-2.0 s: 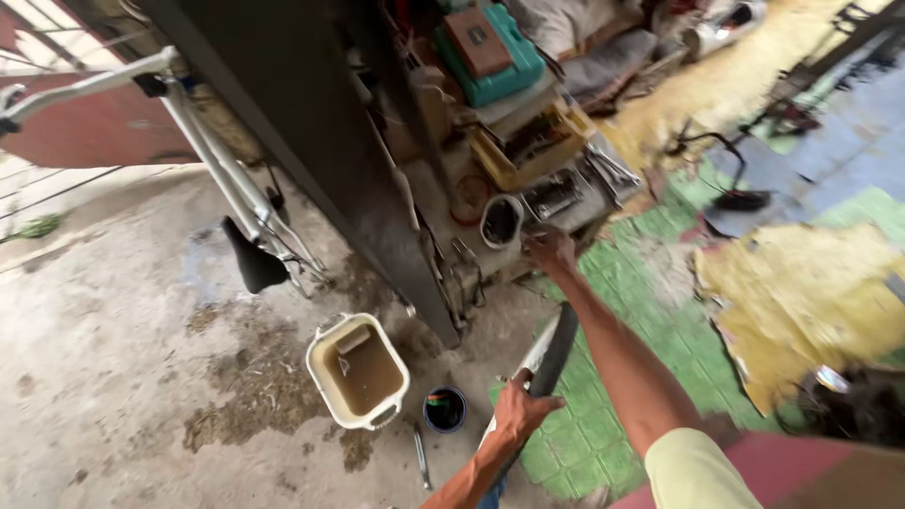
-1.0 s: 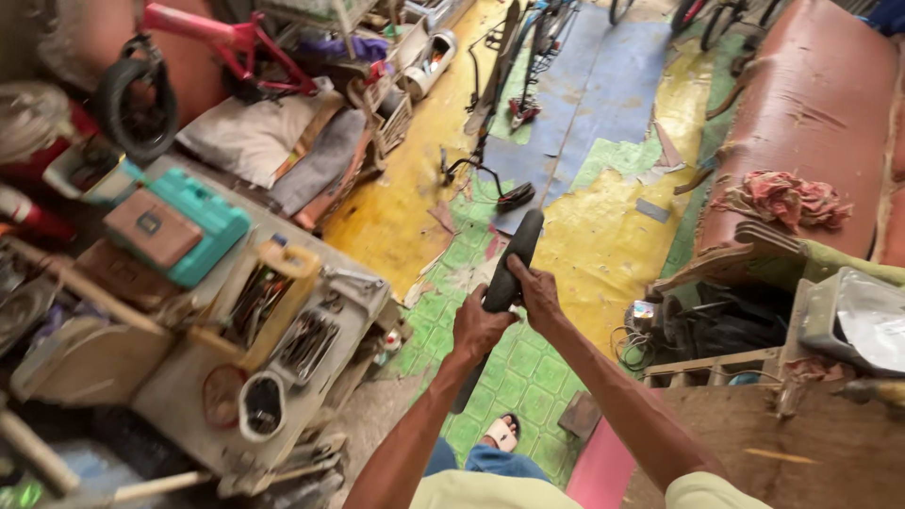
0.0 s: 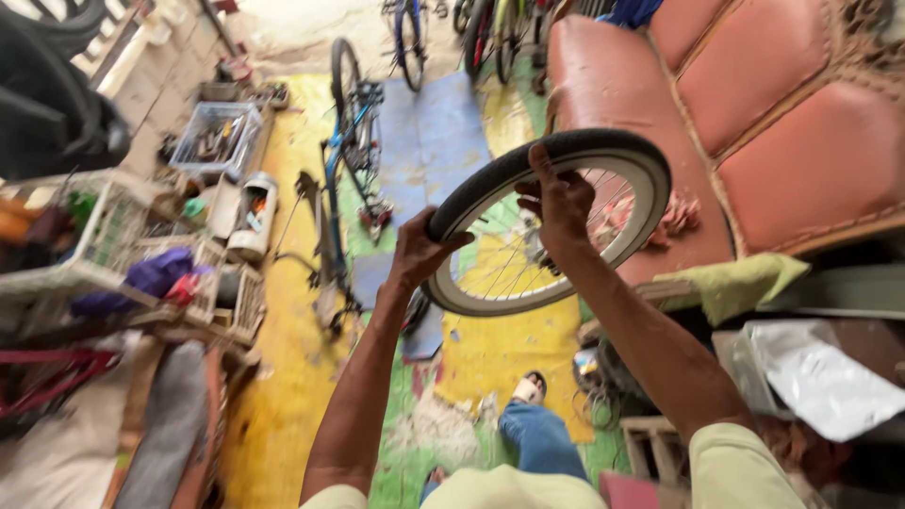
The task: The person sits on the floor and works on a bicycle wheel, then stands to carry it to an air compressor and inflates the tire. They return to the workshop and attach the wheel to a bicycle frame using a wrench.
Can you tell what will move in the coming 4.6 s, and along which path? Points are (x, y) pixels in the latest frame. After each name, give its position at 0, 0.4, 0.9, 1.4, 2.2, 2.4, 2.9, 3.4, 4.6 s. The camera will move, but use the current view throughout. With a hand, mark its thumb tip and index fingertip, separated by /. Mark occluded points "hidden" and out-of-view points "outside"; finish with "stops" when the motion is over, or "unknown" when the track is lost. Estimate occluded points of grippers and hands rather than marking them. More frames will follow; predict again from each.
white-rimmed bicycle wheel: (544, 226) (568, 100) (548, 76) (491, 23) outside outside outside outside outside
left hand: (471, 238)/(453, 220) (549, 102)/(530, 79) (537, 85)/(535, 77) (481, 41)/(473, 30) outside outside outside outside outside
right hand: (535, 151)/(537, 162) (570, 51)/(564, 66) (591, 22)/(563, 63) (496, 6)/(500, 22) outside outside outside outside outside

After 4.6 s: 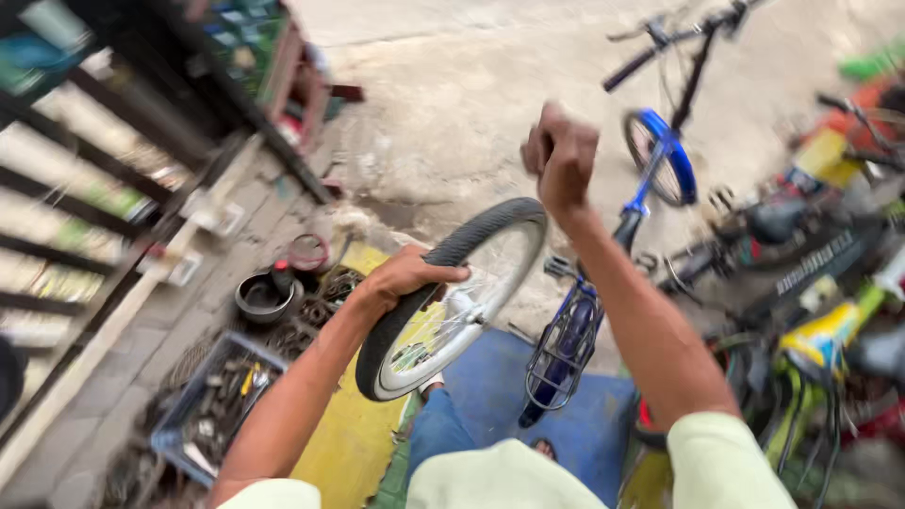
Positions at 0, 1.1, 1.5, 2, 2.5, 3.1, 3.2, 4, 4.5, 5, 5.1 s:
white-rimmed bicycle wheel: (455, 300) outside outside outside outside outside outside outside outside outside outside
left hand: (466, 277)/(447, 285) outside outside outside outside outside outside outside outside outside outside
right hand: (553, 98)/(544, 145) (554, 5)/(535, 29) outside outside outside outside outside outside outside outside outside

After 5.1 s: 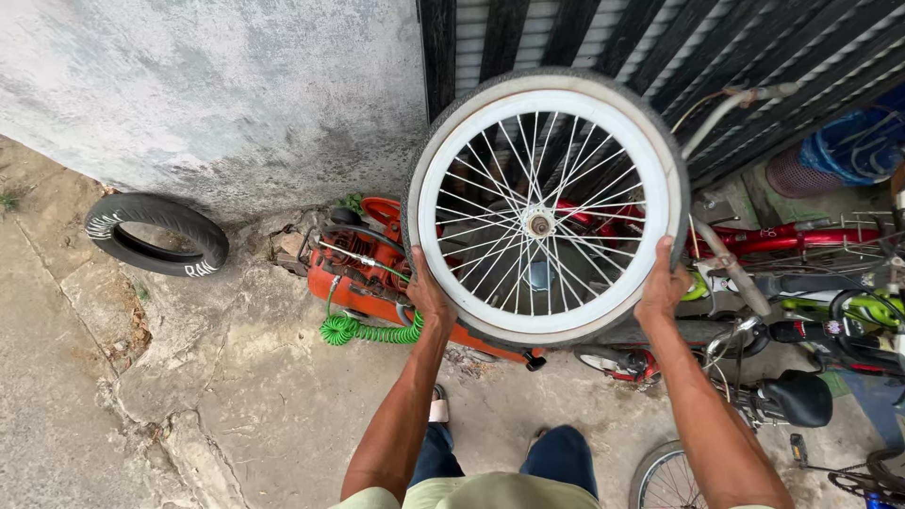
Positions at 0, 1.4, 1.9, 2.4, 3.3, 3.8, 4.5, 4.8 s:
white-rimmed bicycle wheel: (539, 221) (536, 149) (529, 142) (531, 141) (558, 143) stops
green coiled air hose with metal nozzle: (371, 332) (371, 332) (371, 332) (371, 332) (396, 319) (397, 317) (412, 316) (425, 317)
left hand: (416, 250)/(438, 257) (434, 200)/(445, 210) (436, 194)/(441, 205) (436, 215)/(434, 222) (331, 246)/(333, 246) (367, 273)/(357, 262) (359, 271)/(357, 265) (352, 298)/(351, 298)
right hand: (668, 241)/(653, 246) (658, 140)/(640, 152) (643, 129)/(633, 134) (654, 142)/(659, 138) (401, 259)/(400, 245) (402, 270)/(406, 263) (454, 293)/(459, 286) (520, 269)/(527, 256)

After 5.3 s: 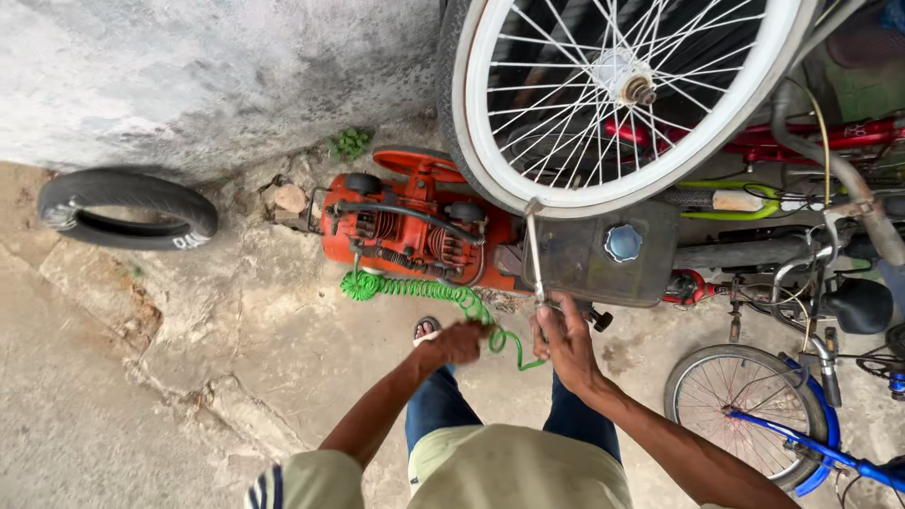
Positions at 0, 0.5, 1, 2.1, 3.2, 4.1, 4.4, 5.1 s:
white-rimmed bicycle wheel: (622, 78) (622, 78) (614, 74) stops
green coiled air hose with metal nozzle: (452, 294) (441, 327) (562, 324) (545, 314) (549, 309) (545, 304) stops
left hand: (473, 347)/(496, 340) (522, 328)/(522, 311) (571, 198)/(565, 173) (571, 193)/(563, 187) (571, 194)/(566, 186) (570, 187)/(568, 185) (570, 189)/(567, 183) (572, 201)/(561, 194)
right hand: (543, 313)/(536, 306) (591, 320)/(589, 298) (680, 177)/(679, 177) (644, 144)/(663, 135) (642, 143)/(648, 125) (643, 143)/(641, 122) (636, 143)/(637, 123) (660, 179)/(663, 175)

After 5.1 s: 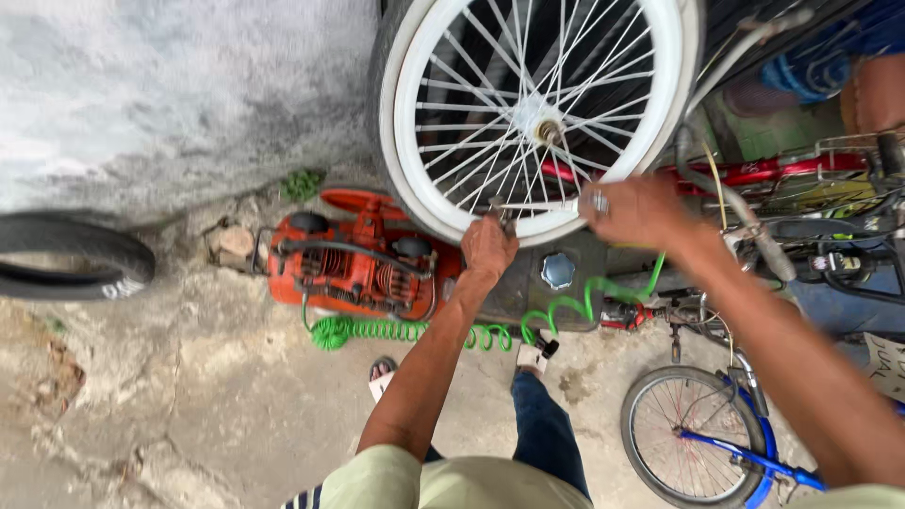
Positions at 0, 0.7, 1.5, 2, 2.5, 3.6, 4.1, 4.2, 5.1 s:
green coiled air hose with metal nozzle: (484, 336) (439, 368) (458, 365) (458, 368) (457, 368) (391, 326) (388, 320) (397, 321) (397, 321)
left hand: (513, 236)/(503, 230) (503, 230)/(497, 220) (506, 223)/(504, 221) (504, 225)/(504, 225) (503, 223)/(501, 227) (316, 293)/(316, 294) (308, 289)/(295, 278) (309, 284)/(302, 273) (306, 271)/(312, 266)
right hand: (585, 211)/(589, 209) (528, 277)/(515, 292) (523, 275)/(520, 292) (515, 275)/(512, 291) (516, 275)/(514, 289) (390, 238)/(394, 228) (374, 221)/(366, 215) (380, 219)/(372, 215) (464, 89)/(483, 70)

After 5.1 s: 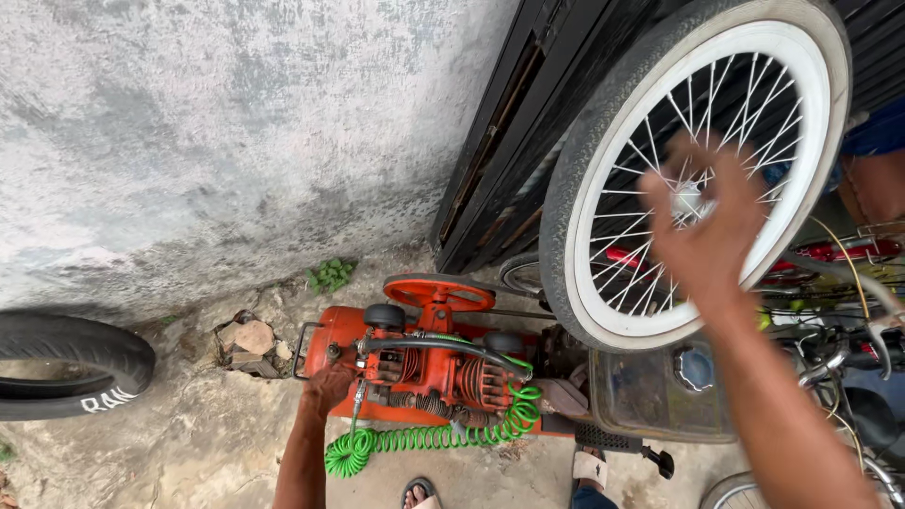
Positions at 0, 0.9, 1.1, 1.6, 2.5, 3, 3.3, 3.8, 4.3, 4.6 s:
white-rimmed bicycle wheel: (689, 195) (699, 222) (751, 240) (832, 269) outside (867, 344) (867, 354) (870, 351) (877, 340) (865, 336)
left hand: (351, 375)/(356, 369) (597, 147)/(565, 134) (766, 143)/(701, 145) outside outside outside/(890, 154) outside outside outside outside
right hand: (653, 176)/(676, 158) (723, 145)/(757, 127) outside/(844, 142) outside outside outside outside outside outside outside

